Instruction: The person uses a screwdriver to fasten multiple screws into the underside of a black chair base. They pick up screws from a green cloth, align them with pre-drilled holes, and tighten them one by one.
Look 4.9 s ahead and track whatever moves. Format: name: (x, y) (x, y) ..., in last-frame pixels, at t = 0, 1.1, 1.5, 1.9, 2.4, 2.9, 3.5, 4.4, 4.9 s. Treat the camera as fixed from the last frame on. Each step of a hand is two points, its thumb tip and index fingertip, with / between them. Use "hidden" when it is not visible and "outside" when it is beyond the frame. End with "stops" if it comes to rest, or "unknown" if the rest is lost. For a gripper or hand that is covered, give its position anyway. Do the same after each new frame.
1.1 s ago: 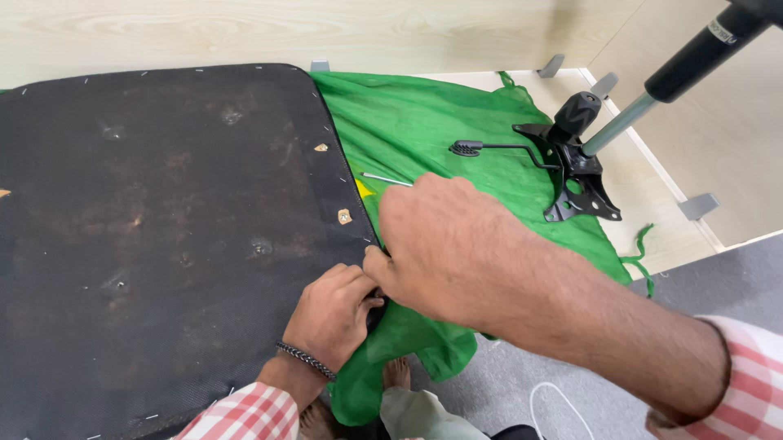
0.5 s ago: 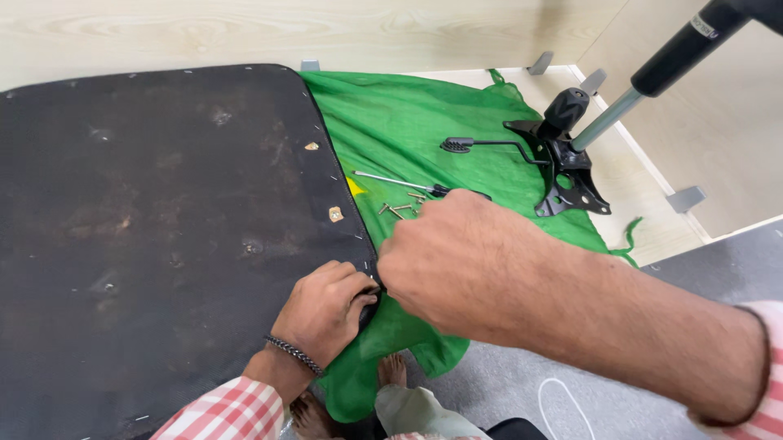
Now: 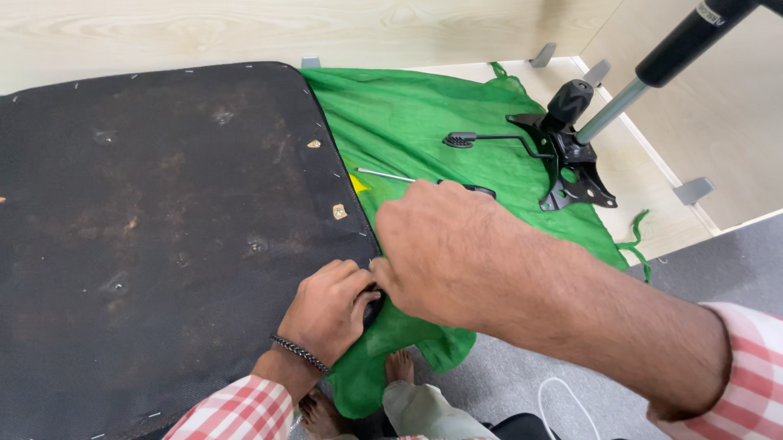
black-handled Phillips screwdriver with ribbed grip: hidden (423, 258) (503, 202) (491, 216) (485, 226) (478, 224) (453, 215) (309, 241) (278, 240)
left hand: (372, 296)/(373, 286) (379, 292)/(377, 282) (381, 240)/(378, 225) (369, 233)/(374, 223) (377, 228)/(384, 216) (383, 228)/(388, 218) (378, 208)/(376, 204) (147, 256)/(148, 246) (139, 257)/(136, 259)
right hand: (390, 268)/(429, 262) (408, 271)/(452, 273) (515, 199)/(515, 199) (525, 210)/(517, 228) (515, 217)/(512, 235) (507, 215)/(501, 232) (485, 205)/(470, 223) (323, 238)/(323, 239) (287, 234)/(299, 236)

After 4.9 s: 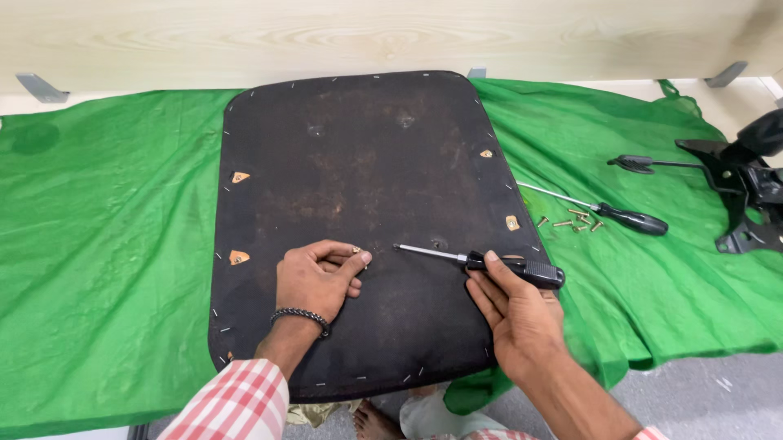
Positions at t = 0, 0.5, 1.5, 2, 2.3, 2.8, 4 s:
black-handled Phillips screwdriver with ribbed grip: (480, 262) (439, 267) (353, 243) (316, 232) (301, 210) (248, 183) (213, 136)
small brass screw: (357, 252) (340, 253) (250, 188) (251, 184) (257, 181) (261, 186) hidden
left hand: (366, 257)/(360, 256) (345, 258)/(350, 253) (255, 192)/(251, 179) (255, 190)/(253, 181) (260, 188)/(258, 181) (262, 192)/(262, 183) (257, 184)/(253, 176)
right hand: (491, 259)/(500, 261) (447, 274)/(459, 262) (360, 244)/(361, 242) (318, 234)/(322, 230) (294, 218)/(311, 208) (231, 189)/(253, 178) (183, 134)/(208, 153)

